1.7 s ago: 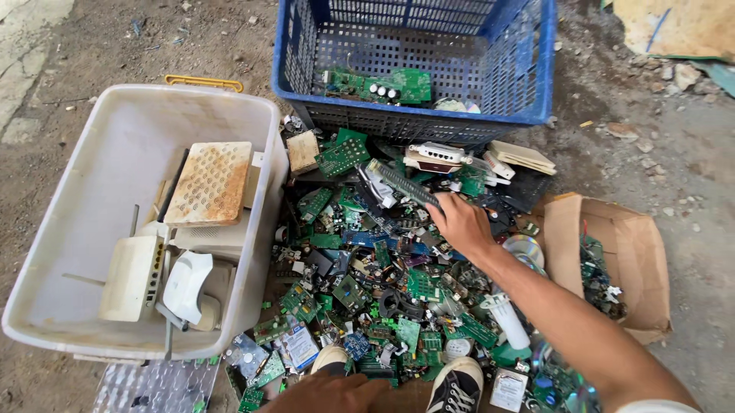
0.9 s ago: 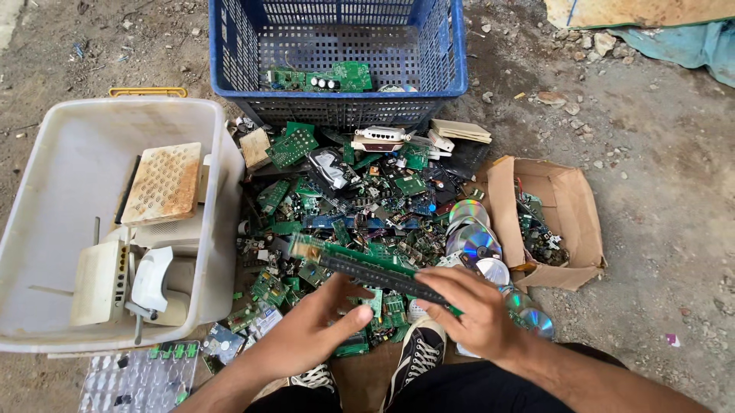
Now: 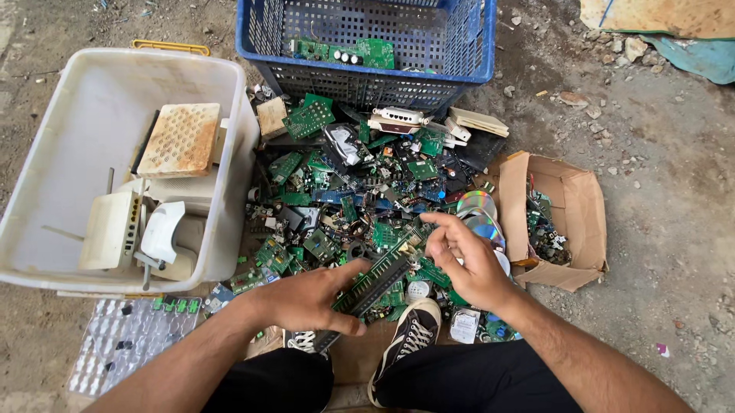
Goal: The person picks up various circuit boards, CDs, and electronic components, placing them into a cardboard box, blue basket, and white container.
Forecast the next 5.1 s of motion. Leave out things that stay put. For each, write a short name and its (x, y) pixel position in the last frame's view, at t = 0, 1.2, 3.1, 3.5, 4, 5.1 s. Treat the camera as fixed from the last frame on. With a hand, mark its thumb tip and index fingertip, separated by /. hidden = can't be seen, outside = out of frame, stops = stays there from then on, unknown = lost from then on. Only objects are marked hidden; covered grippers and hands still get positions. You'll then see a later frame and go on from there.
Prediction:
long circuit board with black slot connector: (367, 290) (380, 261) (549, 188) stops
left hand: (359, 329)/(366, 276) (349, 279)/(360, 258) unknown
right hand: (433, 244)/(423, 218) (444, 249)/(430, 244) (572, 244)/(582, 246) (501, 291)/(495, 287) (469, 248)/(464, 245) (482, 247)/(475, 238)

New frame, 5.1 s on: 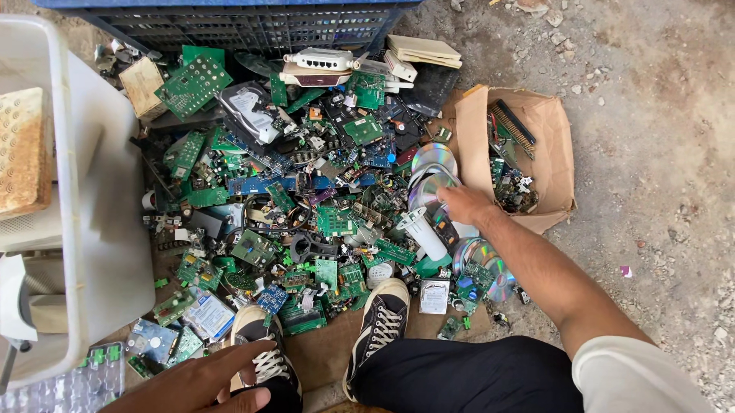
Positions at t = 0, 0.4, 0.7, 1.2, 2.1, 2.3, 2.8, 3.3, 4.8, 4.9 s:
Minions DVD: (440, 202) (455, 205) (439, 186) (368, 260) (332, 258) (336, 257) (335, 262) (345, 252) outside outside
left hand: (267, 394)/(283, 348) (278, 395)/(287, 349) (285, 389)/(293, 340) (309, 390)/(288, 273) (293, 389)/(298, 338) (306, 411)/(280, 287) (305, 410)/(265, 270) (272, 375)/(300, 332) unknown
right hand: (452, 216)/(443, 206) (452, 198)/(455, 202) (454, 168)/(453, 171) (385, 250)/(371, 236) (385, 284)/(373, 304) (389, 280)/(378, 298) (380, 294)/(350, 279) (392, 272)/(365, 273) outside outside

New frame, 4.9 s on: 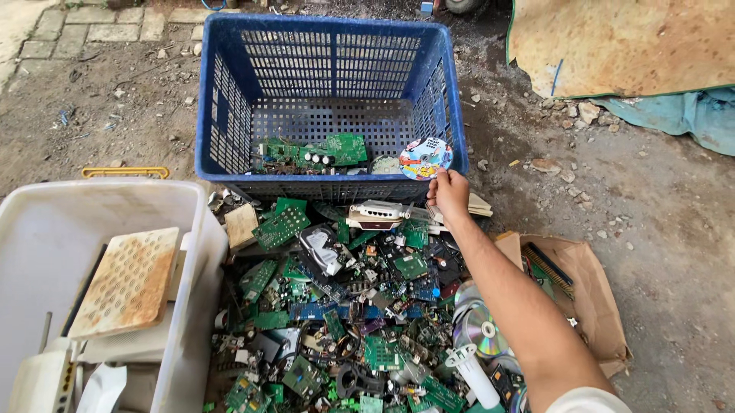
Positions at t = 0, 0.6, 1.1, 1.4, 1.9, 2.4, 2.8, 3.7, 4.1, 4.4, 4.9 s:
Minions DVD: (426, 158) (393, 160) stops
square green circuit board: (382, 352) (382, 352) (382, 352) (382, 352) (382, 352) (376, 349) (376, 340) outside outside outside outside
right hand: (442, 169)/(435, 174) (437, 167)/(440, 163) (459, 258)/(450, 248) (461, 332)/(449, 322) (416, 384)/(406, 376) (369, 377)/(375, 343) (374, 351)/(380, 339) outside outside outside outside

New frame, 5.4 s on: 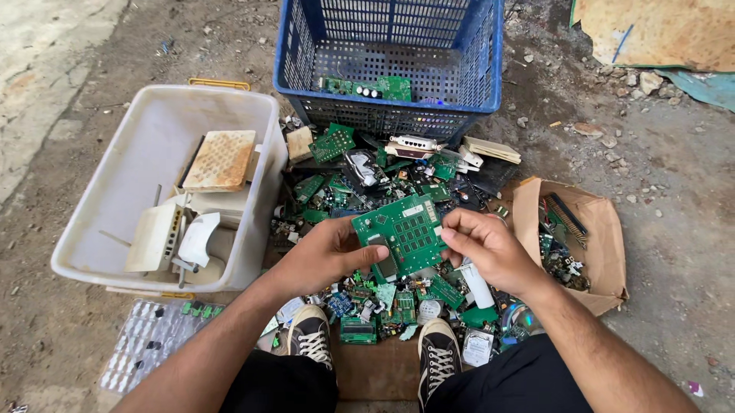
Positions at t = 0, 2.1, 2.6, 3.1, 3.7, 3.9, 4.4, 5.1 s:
square green circuit board: (400, 236) (564, 215) (557, 233) stops
right hand: (446, 234)/(436, 243) (573, 228)/(569, 231) (557, 235)/(561, 231) (485, 273)/(485, 272) (440, 286)/(445, 272) (441, 286)/(449, 272) (441, 306)/(448, 280) (446, 260)/(434, 271)

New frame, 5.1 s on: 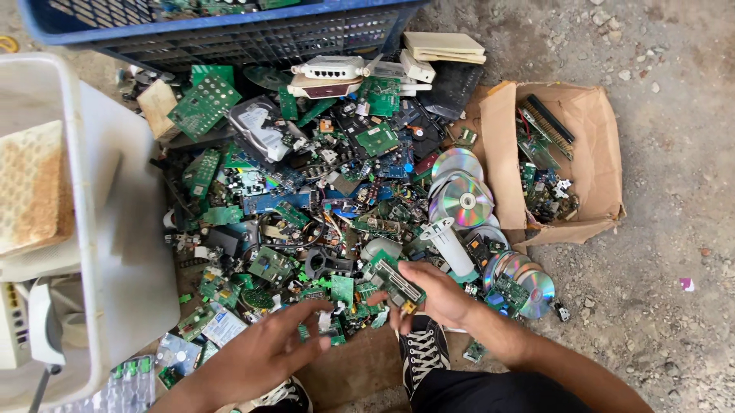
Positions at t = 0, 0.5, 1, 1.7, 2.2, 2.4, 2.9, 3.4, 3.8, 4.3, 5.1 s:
small green board with white connectors: (396, 281) (353, 313) (314, 295) (489, 183) (546, 170) (547, 171) (534, 168) stops
Seagate hard drive with green controller board: (382, 143) (382, 143) (382, 143) (382, 143) (382, 143) (382, 143) (382, 143) (382, 143) (381, 129) (369, 123) (377, 305)
left hand: (328, 339)/(334, 314) (338, 365)/(336, 369) (289, 344)/(290, 347) (302, 322)/(309, 289) unknown
right hand: (401, 265)/(387, 283) (335, 311)/(304, 284) (341, 298)/(375, 304) (510, 198)/(502, 218) (564, 190)/(554, 196) (563, 190)/(553, 195) (512, 188)/(523, 177) (397, 160)/(389, 138) (382, 151)/(370, 130) (385, 140)/(391, 142) (411, 276)/(403, 283)

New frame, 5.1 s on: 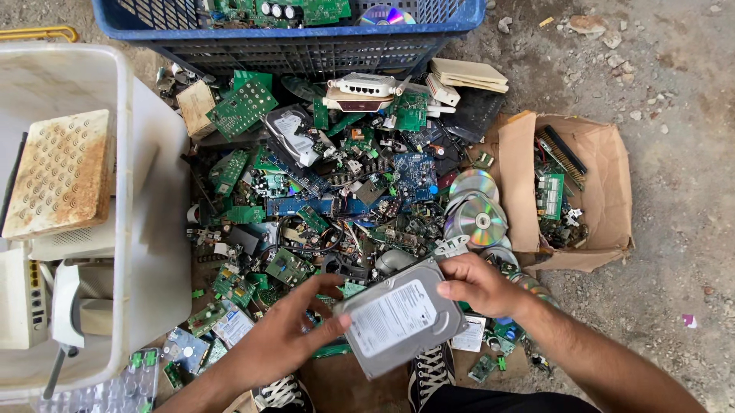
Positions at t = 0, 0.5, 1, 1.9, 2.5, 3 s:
Seagate hard drive with green controller board: (399, 317) (399, 327) (397, 331) (384, 301) (396, 323) (390, 277)
left hand: (347, 317)/(347, 287) (362, 321)/(375, 339) (378, 336)/(396, 365) (369, 317)/(383, 307) (377, 337)/(397, 340) (369, 319)/(380, 291)
right hand: (437, 290)/(427, 297) (431, 258)/(407, 276) (418, 303)/(402, 295) (427, 278)/(388, 270) (411, 290)/(390, 293) (420, 251)/(404, 229)

